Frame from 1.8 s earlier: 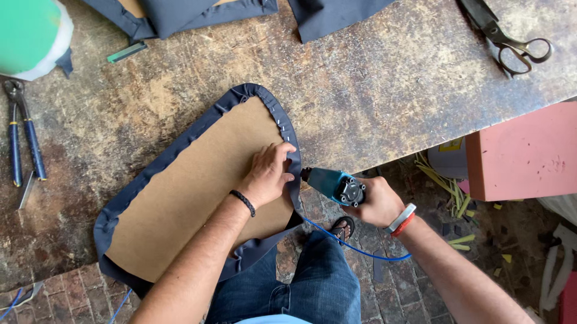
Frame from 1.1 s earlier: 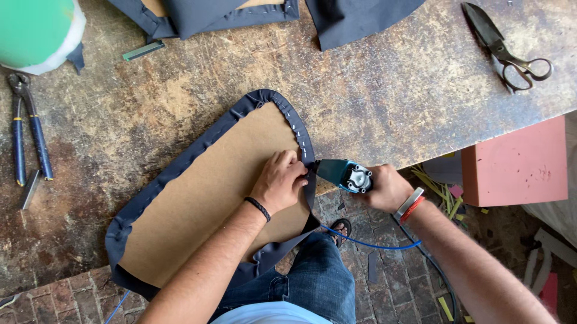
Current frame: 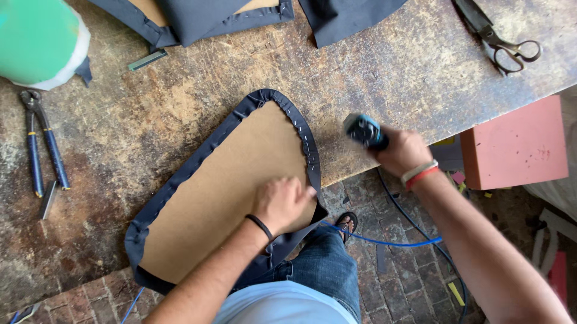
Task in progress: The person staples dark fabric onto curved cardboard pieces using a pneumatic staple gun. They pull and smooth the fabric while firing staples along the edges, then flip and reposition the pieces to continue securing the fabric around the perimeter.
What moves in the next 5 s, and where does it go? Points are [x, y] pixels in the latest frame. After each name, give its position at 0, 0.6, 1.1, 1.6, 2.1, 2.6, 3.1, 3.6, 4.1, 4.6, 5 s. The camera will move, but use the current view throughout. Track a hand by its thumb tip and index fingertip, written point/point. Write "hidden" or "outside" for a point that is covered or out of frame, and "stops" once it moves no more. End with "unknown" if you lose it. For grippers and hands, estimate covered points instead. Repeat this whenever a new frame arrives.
curved board covered in dark fabric: [230, 189] [259, 183] [267, 190] [247, 190] [246, 185] [246, 185] [243, 182] [265, 171] [253, 180] [245, 176] [243, 174]
blue pneumatic staple gun: [365, 132] [386, 116] [386, 116] [374, 136] [359, 202] [378, 145] [383, 113] [388, 120] [385, 114] [358, 185] [353, 174]
left hand: [313, 191]/[295, 194] [344, 190]/[323, 196] [347, 196]/[335, 206] [325, 194]/[314, 178] [318, 190]/[311, 177] [322, 187]/[315, 170] [334, 220]/[310, 217] [344, 181]/[325, 188] [329, 174]/[320, 184] [315, 172]/[307, 162] [313, 171]/[305, 162]
right hand: [371, 151]/[376, 134] [363, 180]/[337, 166] [360, 172]/[372, 157] [374, 156]/[388, 139] [359, 215]/[367, 205] [376, 163]/[387, 143] [370, 125]/[381, 107] [366, 177]/[323, 165] [363, 140]/[390, 108] [355, 200]/[366, 192] [352, 190]/[365, 187]

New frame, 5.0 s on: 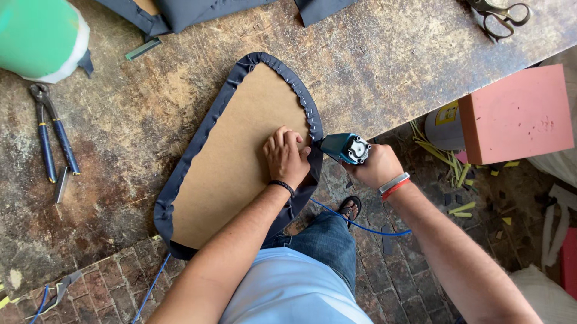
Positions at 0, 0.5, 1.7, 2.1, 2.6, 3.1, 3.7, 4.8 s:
curved board covered in dark fabric: [239, 155] [240, 155] [240, 150] [230, 148] [226, 153] [226, 151] [145, 134] [29, 144]
blue pneumatic staple gun: [345, 148] [361, 84] [360, 93] [333, 151] [324, 163] [335, 154] [348, 86] [348, 86]
left hand: [307, 150]/[298, 140] [328, 184]/[302, 176] [307, 148]/[296, 162] [300, 142]/[292, 156] [290, 134]/[285, 148] [292, 133]/[284, 147] [173, 82]/[164, 111] [26, 110]/[3, 131]
right hand: [345, 165]/[359, 162] [350, 104]/[360, 68] [354, 117]/[369, 81] [337, 171]/[353, 168] [332, 180]/[340, 173] [340, 171]/[349, 158] [247, 90]/[226, 34] [139, 37]/[155, 35]

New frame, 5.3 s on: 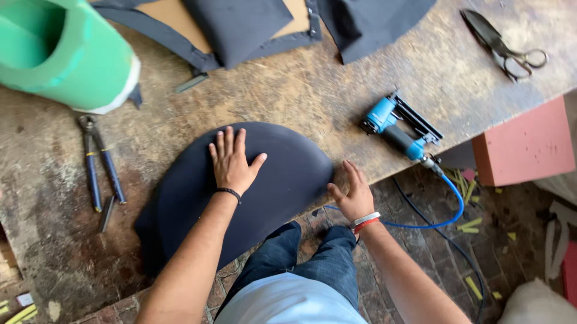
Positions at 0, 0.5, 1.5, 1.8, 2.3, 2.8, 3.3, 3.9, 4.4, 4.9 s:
curved board covered in dark fabric: [242, 193] [230, 193] [230, 193] [230, 193] [216, 193] [211, 194] [210, 189] [279, 177] [521, 172] [419, 107]
left hand: [263, 153]/[239, 127] [263, 161]/[241, 134] [258, 170]/[242, 141] [262, 195]/[244, 170] [262, 220]/[237, 198] [166, 232]/[143, 249] [79, 198]/[104, 169] outside outside outside
right hand: [330, 186]/[346, 160] [254, 161]/[284, 127] [297, 175]/[317, 144] [292, 170]/[299, 135] [306, 165]/[299, 131] [276, 155]/[291, 114] [356, 147]/[339, 143] [323, 190]/[324, 163] outside/[422, 45] [381, 2]/[347, 46]

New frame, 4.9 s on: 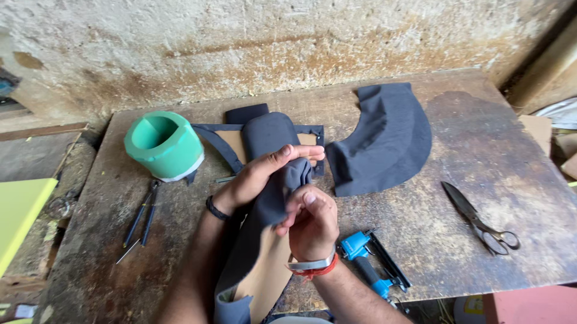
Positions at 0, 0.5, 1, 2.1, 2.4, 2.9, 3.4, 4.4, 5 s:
curved board covered in dark fabric: [263, 248] [253, 241] [234, 245] [254, 243] [253, 238] [257, 239] [259, 248] [287, 216] [290, 209]
blue pneumatic staple gun: [372, 263] [372, 263] [372, 263] [363, 249] [340, 190] [327, 164] [337, 223] [360, 200] [383, 160]
left hand: [285, 146]/[318, 156] [282, 145]/[305, 159] [259, 165]/[259, 155] [268, 163]/[249, 160] [266, 163]/[250, 160] [266, 173]/[255, 165] [256, 169]/[291, 153] [316, 135]/[329, 118] [316, 158]/[336, 114]
right hand: [309, 191]/[290, 206] [286, 176]/[279, 200] [262, 182]/[255, 194] [352, 255]/[365, 240] [342, 211]/[340, 182] [322, 188]/[319, 175] [338, 252]/[333, 211] [349, 226]/[348, 205] [376, 186]/[379, 168]

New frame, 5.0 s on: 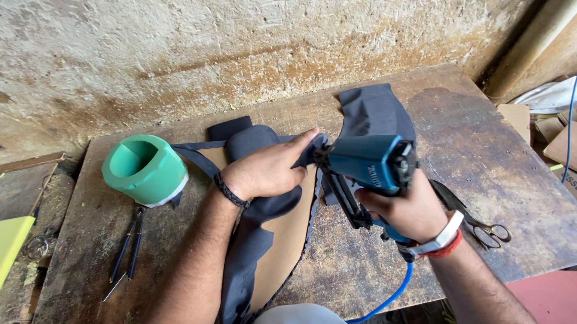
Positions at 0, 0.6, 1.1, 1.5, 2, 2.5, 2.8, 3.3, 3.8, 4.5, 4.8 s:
curved board covered in dark fabric: [275, 232] [276, 237] [276, 231] [276, 232] [281, 226] [286, 226] [287, 223] [294, 221] [287, 217] [290, 211] [291, 211]
blue pneumatic staple gun: [365, 171] [365, 173] [364, 183] [356, 192] [345, 226] [372, 185] [380, 201] [360, 204] [334, 234] [345, 207] [338, 208]
left hand: [299, 172]/[315, 125] [298, 179]/[316, 129] [299, 186]/[311, 126] [305, 201]/[309, 123] [303, 182]/[306, 135] [302, 192]/[321, 134] [300, 191]/[316, 132] [302, 197]/[314, 135] [295, 191]/[298, 137] [294, 192]/[300, 136] [294, 195]/[298, 142]
right hand: [361, 196]/[363, 177] [360, 199]/[365, 188] [358, 209]/[357, 188] [351, 220]/[356, 212] [335, 248]/[339, 229] [367, 214]/[375, 201] [365, 225]/[371, 202] [352, 227]/[360, 204] [325, 258]/[330, 243] [335, 229]/[343, 195] [331, 227]/[340, 212]

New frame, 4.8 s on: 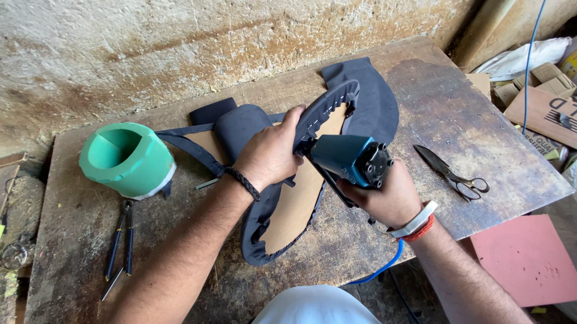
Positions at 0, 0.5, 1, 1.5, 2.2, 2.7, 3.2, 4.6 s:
curved board covered in dark fabric: [296, 176] [289, 168] [294, 161] [297, 160] [299, 162] [301, 161] [306, 161] [216, 265]
blue pneumatic staple gun: [347, 162] [355, 177] [363, 201] [363, 201] [361, 205] [356, 155] [338, 161] [335, 218]
left hand: [297, 160]/[298, 106] [274, 177]/[258, 128] [279, 165]/[262, 126] [293, 173]/[278, 120] [287, 161]/[273, 111] [289, 161]/[279, 109] [290, 163]/[281, 112] [263, 303]/[268, 269]
right hand: [340, 183]/[346, 168] [354, 194]/[363, 184] [298, 164]/[290, 157] [295, 168]/[289, 157] [349, 222]/[361, 196] [349, 178]/[352, 154] [339, 189]/[343, 182] [320, 237]/[321, 221]

